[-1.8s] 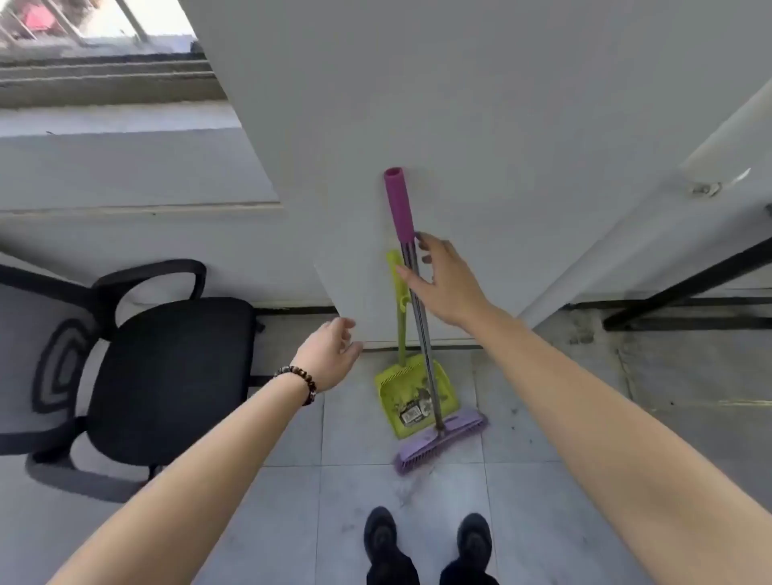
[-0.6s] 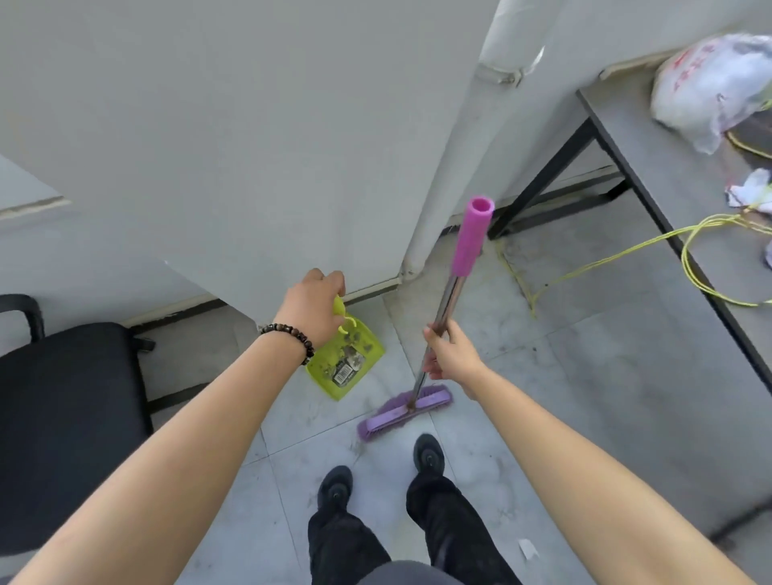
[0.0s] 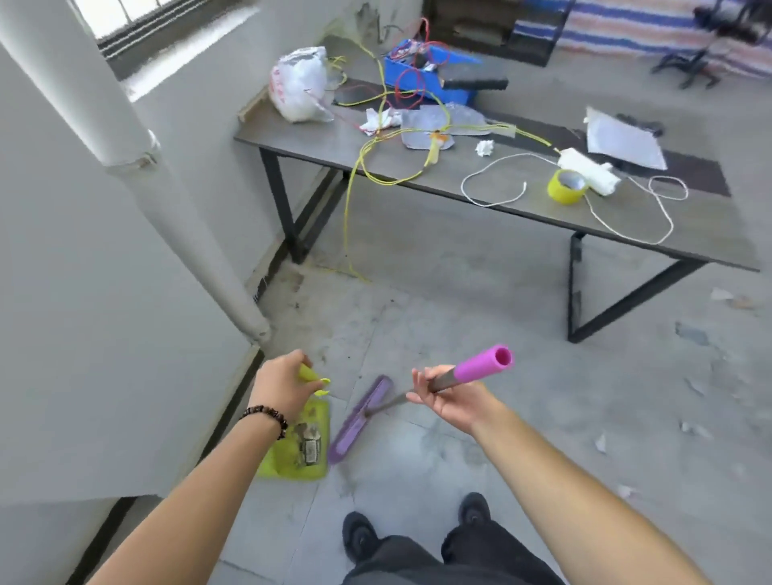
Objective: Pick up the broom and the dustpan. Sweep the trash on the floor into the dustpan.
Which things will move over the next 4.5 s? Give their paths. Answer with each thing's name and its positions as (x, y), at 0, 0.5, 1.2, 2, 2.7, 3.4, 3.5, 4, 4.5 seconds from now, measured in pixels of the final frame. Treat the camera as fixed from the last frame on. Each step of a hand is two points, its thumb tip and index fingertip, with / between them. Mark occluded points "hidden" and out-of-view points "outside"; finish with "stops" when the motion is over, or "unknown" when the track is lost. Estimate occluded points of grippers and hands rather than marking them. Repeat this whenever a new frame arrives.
purple broom with metal handle: (410, 393) (578, 437) (615, 515) outside outside outside outside outside outside
green long-handled dustpan: (298, 434) (530, 454) (612, 502) (466, 530) (476, 550) (508, 541) (505, 539) (513, 564) (531, 578)
left hand: (326, 379)/(307, 368) (460, 438)/(436, 440) (548, 498)/(524, 498) (436, 501)/(414, 504) (420, 505)/(410, 511) (447, 513)/(452, 515) (455, 512)/(467, 502) (497, 514)/(494, 520) (483, 522)/(483, 528)
right hand: (424, 383)/(422, 370) (590, 469)/(587, 445) outside/(643, 582) outside outside outside outside outside outside

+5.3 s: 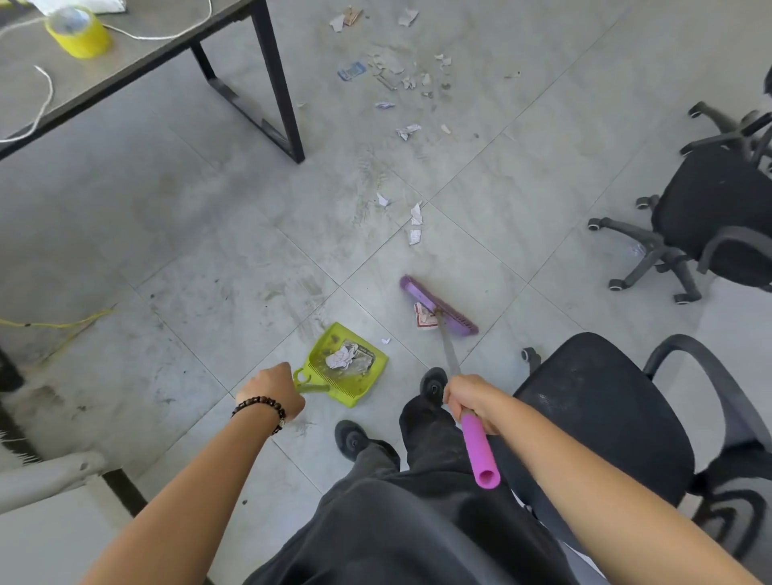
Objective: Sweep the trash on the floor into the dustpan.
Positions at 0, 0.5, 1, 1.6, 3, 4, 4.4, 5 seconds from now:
purple broom with metal handle: (452, 362) (406, 371) (439, 269) (475, 129) (440, 170) (438, 68) (477, 22) (484, 35)
green long-handled dustpan: (345, 364) (333, 380) (356, 309) (416, 166) (387, 156) (385, 81) (418, 26) (402, 16)
red and white triangular wrapper: (426, 316) (326, 361) (347, 304) (386, 206) (379, 202) (382, 135) (392, 87) (379, 84)
left hand: (282, 397)/(288, 384) (265, 394)/(268, 387) (288, 334)/(289, 338) (357, 187)/(355, 191) (338, 153)/(342, 157) (337, 94)/(337, 102) (370, 36)/(369, 44) (355, 9)/(357, 14)
right hand: (457, 410)/(442, 405) (439, 393)/(453, 384) (451, 306)/(470, 295) (472, 141)/(473, 150) (435, 210)/(435, 202) (439, 106)/(452, 80) (478, 49)/(479, 43) (493, 51)/(494, 53)

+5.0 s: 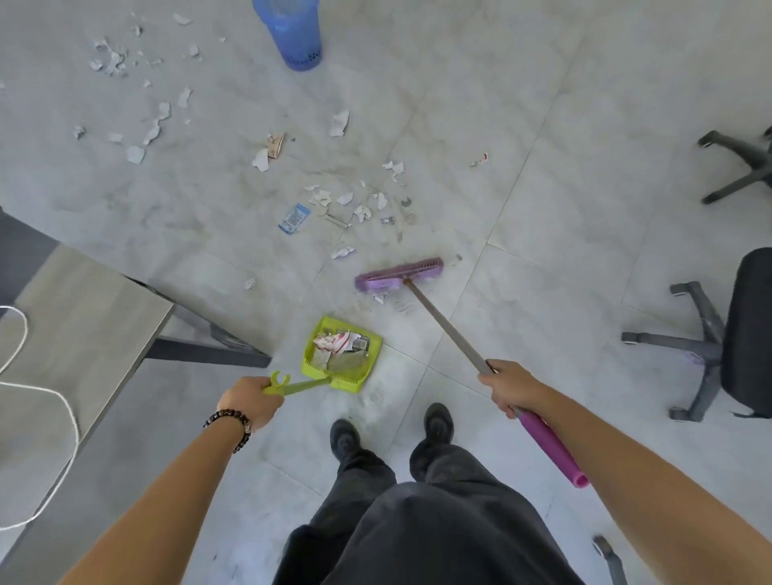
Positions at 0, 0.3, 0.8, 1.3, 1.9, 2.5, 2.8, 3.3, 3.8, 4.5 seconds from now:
purple broom with metal handle: (464, 347) (439, 330) (374, 376) (357, 355) (285, 296) (313, 196) (367, 150) (325, 127) (400, 176) (387, 185)
green long-handled dustpan: (341, 355) (317, 353) (302, 357) (299, 362) (243, 332) (266, 238) (282, 221) (295, 187) (323, 231) (332, 242)
red and white triangular wrapper: (334, 343) (311, 342) (297, 346) (291, 351) (232, 323) (255, 235) (267, 218) (282, 184) (310, 226) (320, 236)
blue wrapper: (294, 218) (294, 218) (294, 218) (294, 218) (294, 218) (294, 218) (294, 218) (267, 68) (289, 151) (289, 151)
left hand: (273, 396)/(277, 397) (238, 393)/(244, 399) (240, 389)/(245, 394) (237, 395)/(248, 392) (192, 381)/(197, 381) (231, 302)/(240, 304) (244, 270)/(250, 273) (267, 249)/(274, 247) (288, 269)/(293, 276) (304, 292)/(310, 290)
right hand: (486, 382)/(489, 385) (446, 362)/(443, 366) (389, 404)/(388, 406) (368, 379)/(371, 380) (301, 325)/(309, 325) (348, 182)/(347, 191) (407, 128)/(417, 137) (361, 135)/(363, 145) (449, 170)/(448, 184) (422, 183)/(419, 194)

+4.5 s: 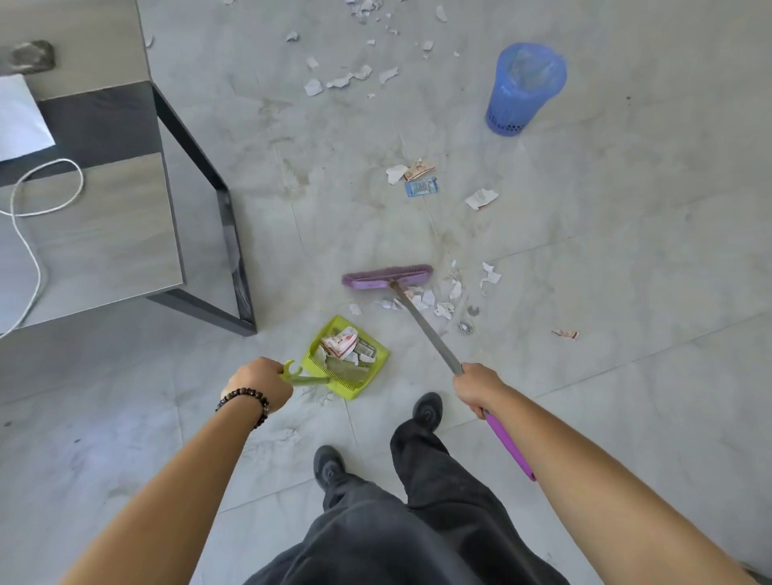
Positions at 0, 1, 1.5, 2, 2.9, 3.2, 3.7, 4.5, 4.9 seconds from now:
purple broom with metal handle: (440, 347) (450, 379) (463, 370) (409, 428) (564, 383) (598, 314) (636, 407) (602, 394) (581, 422)
green long-handled dustpan: (345, 358) (366, 365) (360, 374) (331, 403) (436, 373) (500, 348) (519, 350) (506, 357) (487, 368)
red and white triangular wrapper: (340, 344) (364, 351) (353, 360) (325, 390) (430, 361) (492, 340) (511, 337) (500, 345) hidden
small red and tan wrapper: (566, 333) (566, 333) (566, 333) (566, 333) (566, 333) (566, 333) (566, 333) (561, 350) (556, 374)
left hand: (277, 386)/(286, 386) (293, 391)/(304, 383) (289, 388)/(297, 384) (266, 424)/(276, 425) (366, 402)/(375, 402) (429, 391)/(440, 390) (450, 370)/(457, 372) (436, 367)/(445, 373) (436, 367)/(438, 369)
right hand: (469, 382)/(461, 380) (466, 435)/(451, 433) (491, 401)/(502, 401) (413, 492)/(403, 479) (567, 423)/(563, 422) (602, 342)/(589, 343) (674, 468)/(655, 450) (598, 442)/(586, 417) (620, 464)/(595, 440)

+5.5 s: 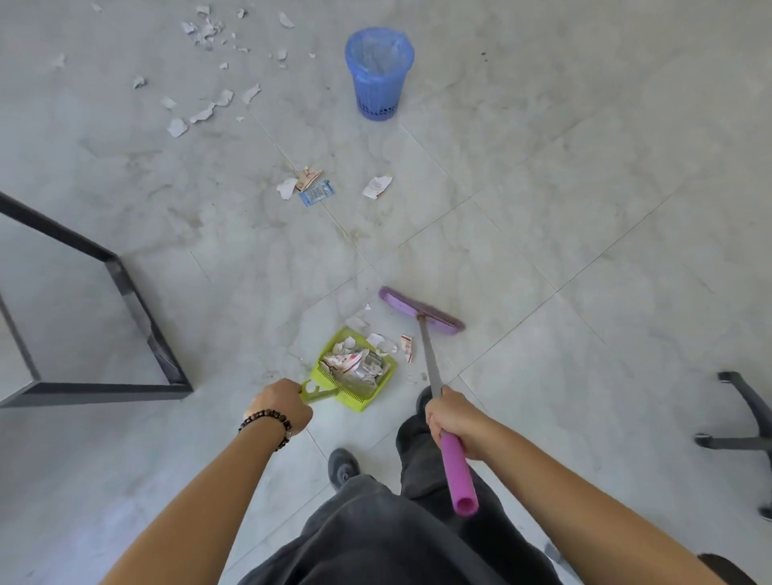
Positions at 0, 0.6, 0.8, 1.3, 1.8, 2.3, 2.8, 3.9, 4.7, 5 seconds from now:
purple broom with metal handle: (434, 376) (427, 341) (396, 343) (407, 379) (395, 276) (405, 109) (334, 66) (315, 110) (306, 112) (281, 94)
green long-handled dustpan: (352, 369) (339, 373) (328, 377) (312, 388) (305, 301) (307, 155) (250, 108) (222, 98) (232, 105) (225, 113)
blue wrapper: (317, 193) (317, 193) (317, 193) (317, 193) (317, 193) (317, 193) (317, 193) (263, 82) (264, 87) hidden
orange-brown wrapper: (309, 179) (309, 179) (309, 179) (309, 179) (309, 179) (309, 179) (309, 179) hidden (258, 80) hidden
white wrapper with red print: (378, 187) (378, 187) (378, 187) (378, 187) (378, 187) (378, 187) (378, 187) (296, 144) (305, 165) (305, 165)
white paper scrap: (287, 188) (287, 188) (287, 188) (287, 188) (287, 188) (287, 188) (287, 188) (218, 98) (238, 83) hidden
left hand: (290, 410)/(302, 407) (275, 419)/(281, 424) (266, 422)/(267, 431) (267, 426)/(268, 420) (260, 339)/(262, 338) (265, 200)/(271, 201) (215, 139)/(223, 145) (171, 118)/(184, 129) (182, 119)/(192, 129) (172, 117)/(181, 128)
right hand: (440, 427)/(427, 403) (446, 373)/(440, 341) (406, 379)/(401, 365) (439, 403)/(441, 400) (405, 316)/(407, 315) (408, 136)/(409, 133) (334, 88)/(340, 75) (346, 119)/(348, 128) (320, 133)/(316, 134) (306, 104)/(298, 102)

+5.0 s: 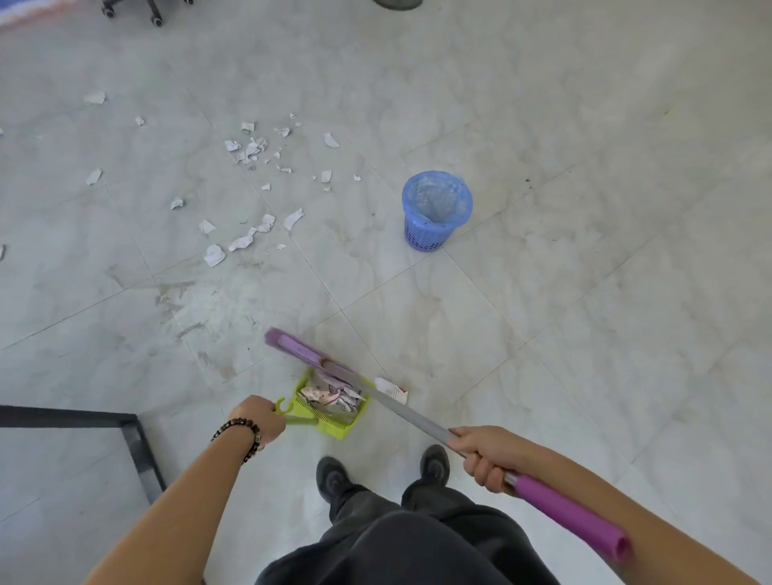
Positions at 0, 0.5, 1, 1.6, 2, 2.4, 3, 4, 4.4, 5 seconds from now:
purple broom with metal handle: (416, 419) (431, 421) (380, 429) (322, 288) (307, 167) (256, 116) (186, 136) (267, 115) (235, 123) (213, 83)
green long-handled dustpan: (329, 403) (319, 418) (310, 417) (244, 297) (231, 208) (195, 171) (114, 159) (161, 147) (177, 147) (172, 152)
blue wrapper: hidden hidden hidden (245, 273) (232, 187) (191, 152) (114, 142) (178, 136) hidden hidden
white wrapper with red print: (391, 390) (391, 390) (338, 402) (283, 282) (260, 220) (249, 239) (249, 239) (249, 239) (195, 112) (161, 100)
left hand: (268, 426)/(276, 432) (251, 442)/(261, 448) (255, 435)/(262, 442) (202, 358)/(217, 353) (199, 265)/(207, 265) (174, 224)/(185, 224) (89, 200)/(105, 201) (104, 171)/(119, 175) (128, 168)/(142, 176) (116, 169)/(130, 179)
right hand: (455, 446)/(441, 437) (434, 449)/(431, 450) (394, 442)/(408, 451) (346, 304)/(352, 300) (321, 188)/(323, 177) (274, 135)/(275, 119) (203, 137)/(200, 147) (292, 117)/(288, 125) (249, 145)/(242, 145) (233, 85)/(238, 79)

